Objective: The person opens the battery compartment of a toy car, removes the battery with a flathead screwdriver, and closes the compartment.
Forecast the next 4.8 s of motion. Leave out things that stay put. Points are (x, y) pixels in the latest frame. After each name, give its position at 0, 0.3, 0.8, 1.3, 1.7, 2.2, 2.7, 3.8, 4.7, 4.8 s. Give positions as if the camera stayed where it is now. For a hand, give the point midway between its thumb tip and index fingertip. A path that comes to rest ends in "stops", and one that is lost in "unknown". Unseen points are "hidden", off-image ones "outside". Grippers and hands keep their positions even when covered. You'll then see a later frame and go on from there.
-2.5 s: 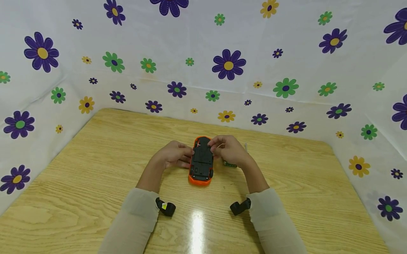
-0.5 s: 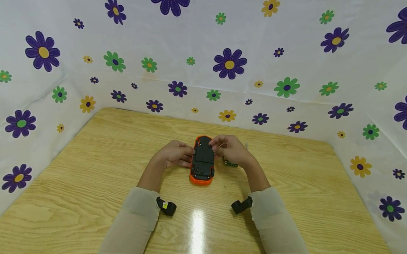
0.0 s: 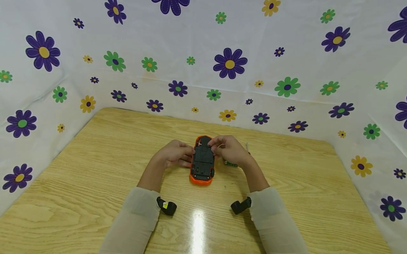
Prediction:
right hand: (211, 147) (211, 147) (210, 150) (210, 151) (210, 151) (209, 153) (208, 154) (209, 153) (200, 152) (200, 151)

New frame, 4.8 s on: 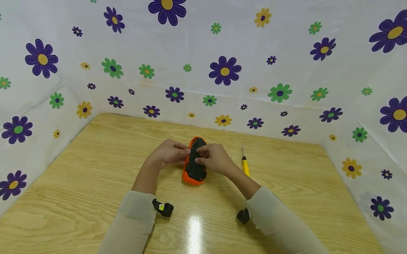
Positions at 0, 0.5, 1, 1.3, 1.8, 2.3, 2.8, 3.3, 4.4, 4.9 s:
right hand: (197, 155) (199, 153) (204, 151) (203, 152) (203, 152) (204, 152) (207, 151) (205, 152) stops

